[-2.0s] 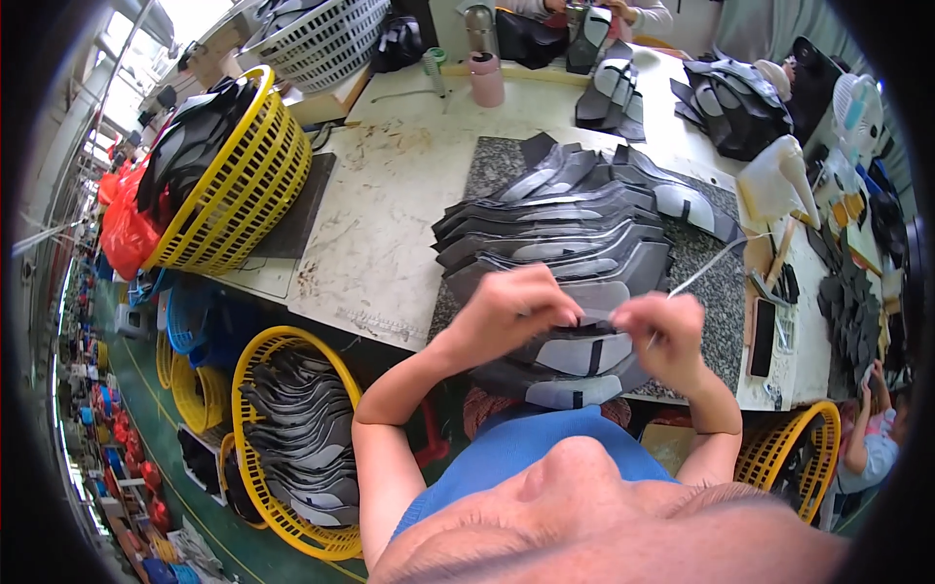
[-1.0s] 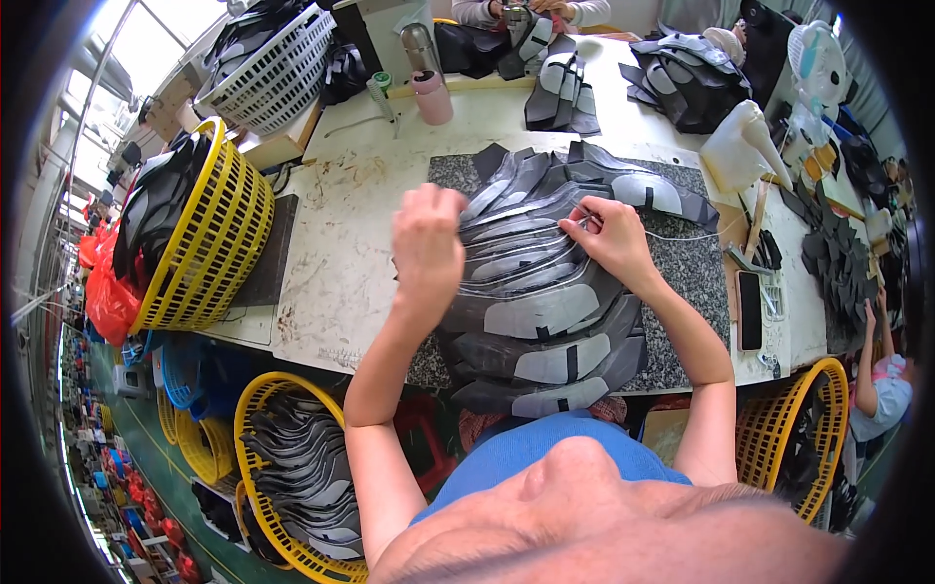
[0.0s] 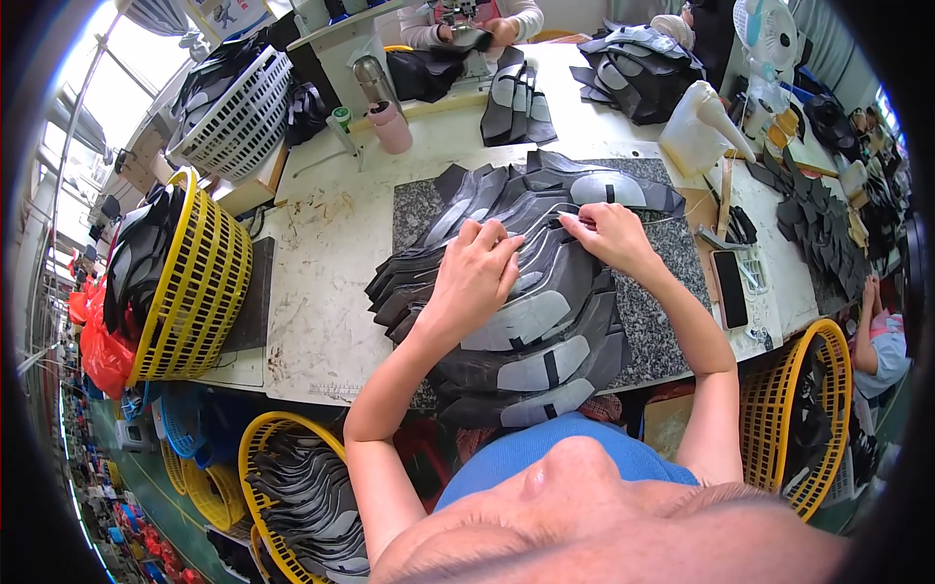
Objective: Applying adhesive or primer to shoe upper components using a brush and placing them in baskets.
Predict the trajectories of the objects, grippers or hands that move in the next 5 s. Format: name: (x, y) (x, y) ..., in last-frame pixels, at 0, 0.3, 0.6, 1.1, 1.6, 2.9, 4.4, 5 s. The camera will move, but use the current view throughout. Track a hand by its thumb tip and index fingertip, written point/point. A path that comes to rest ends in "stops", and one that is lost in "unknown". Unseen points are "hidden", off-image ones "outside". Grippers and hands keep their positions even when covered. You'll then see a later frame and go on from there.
thin white reinforcing tape: (555, 215) (546, 213) (657, 221) (671, 207) (595, 241) (531, 207) (672, 176) (506, 201)
small black thread snips: hidden hidden hidden hidden (568, 281) (558, 203) hidden (546, 194)
left hand: (512, 257)/(519, 241) (514, 260)/(522, 243) (515, 261)/(521, 243) (507, 273)/(513, 260) (468, 297)/(465, 291) (512, 223)/(506, 225) (494, 212)/(492, 199) (432, 225)/(431, 228)
right hand: (562, 220)/(584, 233) (543, 219)/(568, 227) (576, 196)/(589, 215) (614, 202)/(614, 207) (527, 282)/(527, 284) (532, 209)/(546, 204) (609, 182)/(613, 190) (508, 199)/(515, 204)

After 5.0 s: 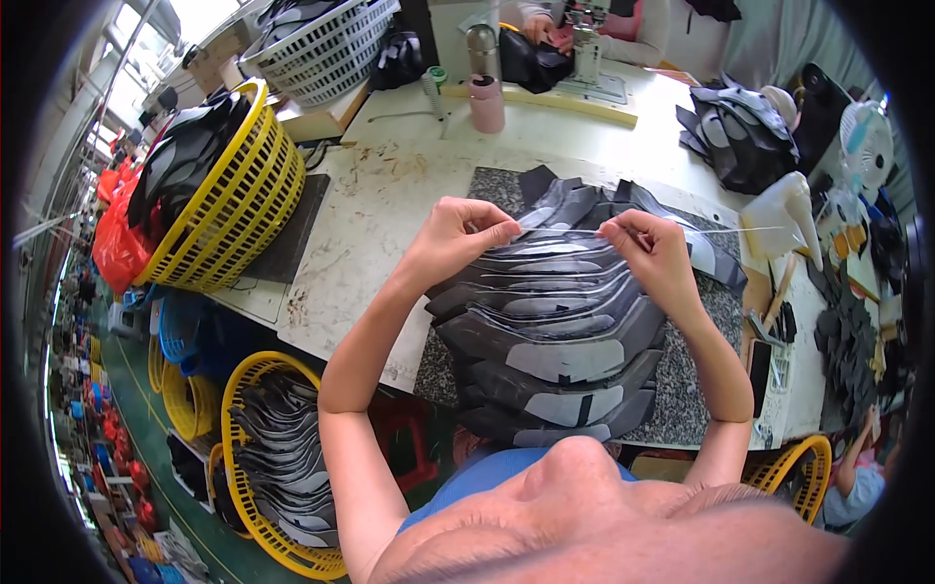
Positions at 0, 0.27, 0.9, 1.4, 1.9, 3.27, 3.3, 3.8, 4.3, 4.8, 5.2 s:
thin white reinforcing tape: (599, 231) (580, 231) (582, 241) (675, 227) (686, 215) (705, 236) (707, 237) (732, 240) (732, 248) hidden hidden
stack of black and grey shoe uppers: (555, 307) (555, 307) (555, 307) (555, 307) (555, 307) (555, 307) (555, 307) (560, 303) (559, 301) (332, 289) (237, 446)
small black thread snips: (640, 238) (624, 230) (610, 234) (614, 231) (629, 224) hidden hidden hidden hidden hidden hidden
left hand: (517, 229)/(512, 230) (496, 244)/(488, 245) (483, 264)/(455, 255) (570, 250)/(563, 249) (576, 248)/(574, 250) (602, 242)/(587, 248) (605, 240)/(587, 247) (627, 290)/(612, 223) (618, 286)/(633, 229) (247, 190)/(260, 212) (215, 442)/(184, 412)
right hand: (603, 230)/(606, 236) (590, 229)/(606, 235) (587, 244)/(602, 244) (588, 239)/(603, 241) (609, 230)/(622, 221) (623, 222)/(636, 244) (625, 220)/(637, 244) (687, 229)/(685, 245) (639, 278)/(626, 271) (628, 279)/(622, 269) (695, 267)/(686, 245)

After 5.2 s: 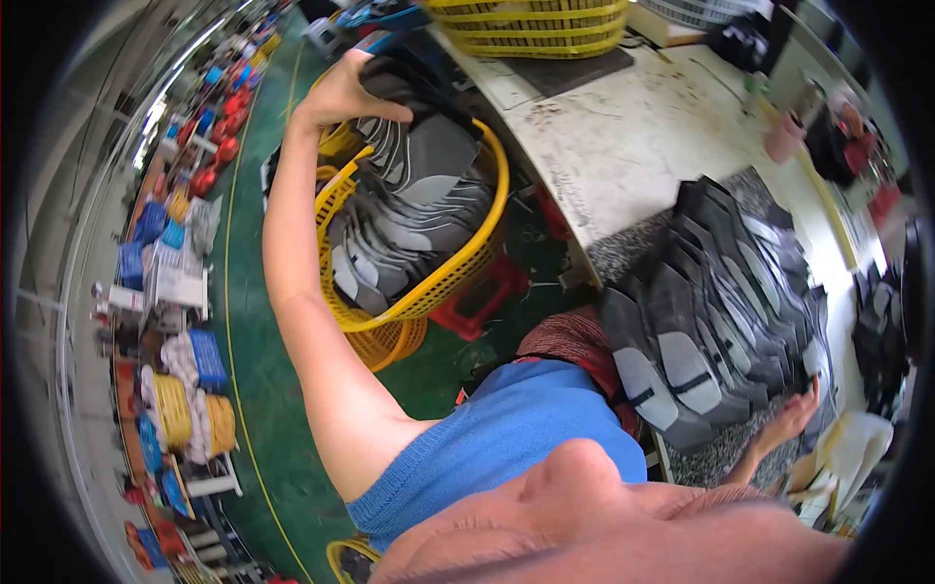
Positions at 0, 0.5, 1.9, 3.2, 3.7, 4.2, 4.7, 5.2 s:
thin white reinforcing tape: hidden hidden (734, 458) (755, 455) (758, 451) (754, 450) (728, 421) (733, 456)
stack of black and grey shoe uppers: (413, 143) (451, 178) stops
small black thread snips: hidden hidden hidden (732, 431) hidden hidden hidden (675, 454)
left hand: (409, 117)/(406, 75) (385, 264)/(400, 241) (647, 377)/(650, 373) (689, 385)/(717, 389) (688, 387)/(722, 390) (688, 393)/(722, 391) (699, 404)/(718, 407) (656, 411)/(664, 409)
right hand: (811, 397)/(817, 378) (807, 391)/(812, 386) (665, 422)/(672, 413) (728, 405)/(730, 411) (729, 414)/(722, 427) (731, 400)/(717, 419) (739, 437)/(739, 435) (664, 421)/(667, 427)

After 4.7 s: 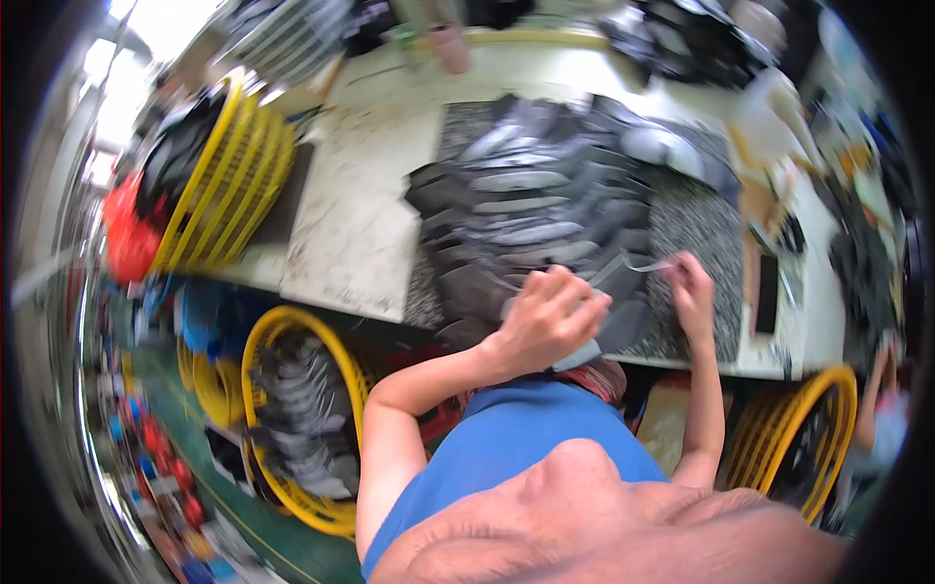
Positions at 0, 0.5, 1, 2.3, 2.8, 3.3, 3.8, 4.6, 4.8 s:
thin white reinforcing tape: (654, 266) (664, 305) (658, 265) (693, 214) (683, 222) (754, 215) (734, 234) (680, 280) (687, 268)
small black thread snips: hidden (612, 374) (603, 298) hidden hidden hidden hidden (609, 354) (649, 304)
left hand: (591, 316)/(603, 302) (553, 373)/(558, 364) (499, 271)/(492, 268) (581, 296)/(596, 263) (586, 298)/(598, 267) (581, 309)/(591, 294) (580, 320)/(594, 301) (559, 361)/(567, 357) (509, 291)/(508, 289)
right hand: (670, 270)/(667, 270) (575, 365)/(581, 366) (573, 287)/(581, 288) (635, 259)/(640, 272) (621, 246)/(628, 260) (720, 219)/(701, 223) (697, 269)/(700, 267) (602, 351)/(580, 336) (603, 303)/(613, 303)

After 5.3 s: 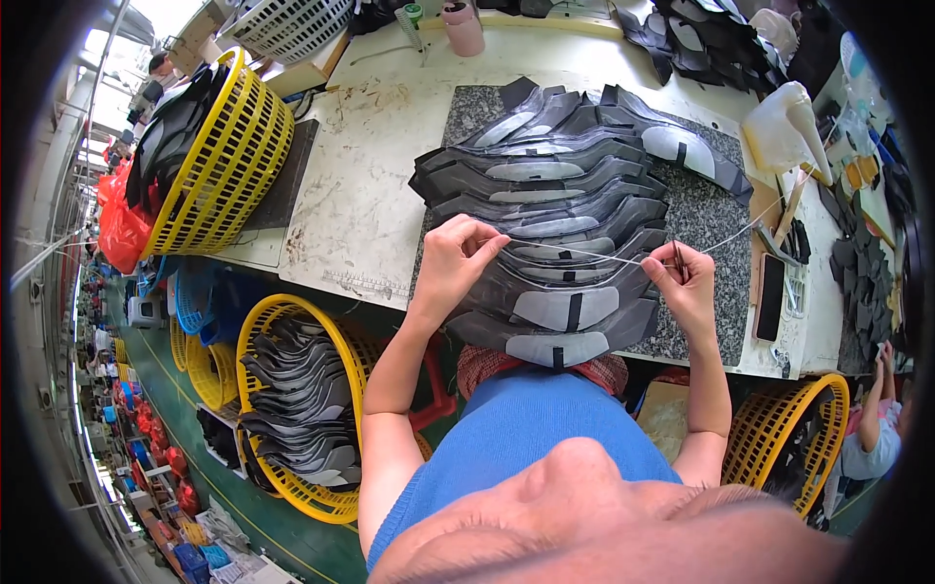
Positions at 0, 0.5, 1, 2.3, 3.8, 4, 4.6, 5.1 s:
thin white reinforcing tape: (636, 261) (724, 243) (736, 242) (748, 246) (564, 207) (566, 210) (688, 189) (713, 185)
small black thread snips: (678, 263) (650, 225) (646, 217) hidden (626, 217) (623, 214) (625, 199) (638, 185)
left hand: (503, 241)/(494, 239) (498, 229)/(510, 211) (610, 224)/(597, 218) (613, 225)/(608, 210) (482, 217)/(478, 218) (484, 221)/(476, 222) (471, 215)/(460, 208) (584, 242)/(583, 209)
right hand: (640, 260)/(647, 266) (623, 219)/(639, 218) (622, 215)/(637, 211) (652, 201)/(661, 229) (592, 214)/(600, 213) (590, 211)/(601, 212) (600, 201)/(613, 198) (614, 192)/(623, 189)

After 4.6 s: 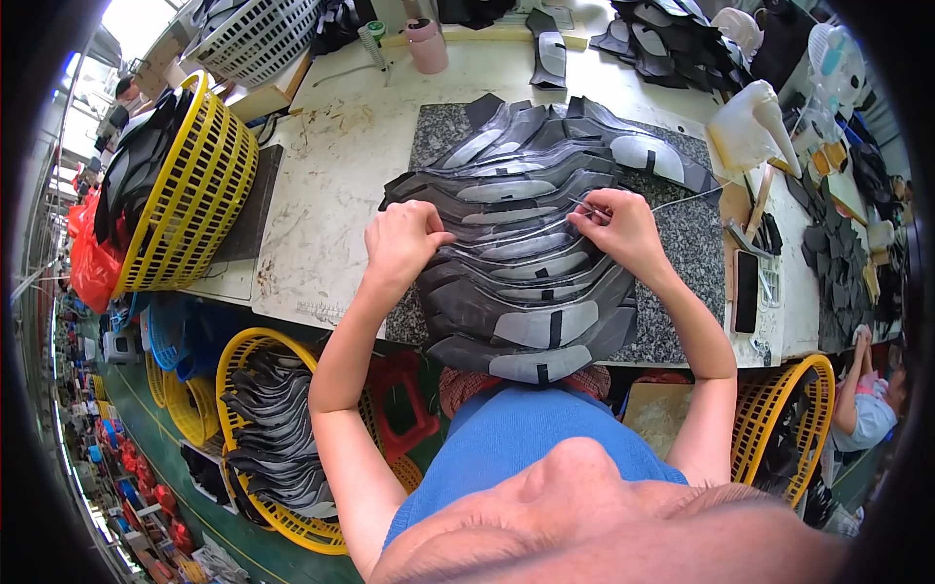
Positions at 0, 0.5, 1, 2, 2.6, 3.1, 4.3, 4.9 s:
thin white reinforcing tape: (665, 204) (689, 198) (669, 187) (683, 193) (686, 239) (686, 239) hidden hidden
stack of black and grey shoe uppers: (533, 277) (533, 277) (533, 277) (533, 277) (542, 268) (571, 255) (334, 549) (300, 485)
small black thread snips: (598, 213) (609, 197) hidden hidden hidden hidden hidden hidden
left hand: (443, 239)/(432, 232) (560, 260)/(557, 226) (559, 257)/(557, 224) (502, 296)/(486, 228) (485, 293)/(461, 240) (581, 275)/(563, 250) (297, 570)/(291, 546) (255, 506)/(252, 506)
right hand: (572, 217)/(585, 213) (586, 205)/(594, 201) (590, 204)/(612, 216) (613, 185)/(625, 215) (533, 363)/(506, 340) (531, 347)/(504, 327) (560, 256)/(535, 245) (580, 231)/(566, 221)

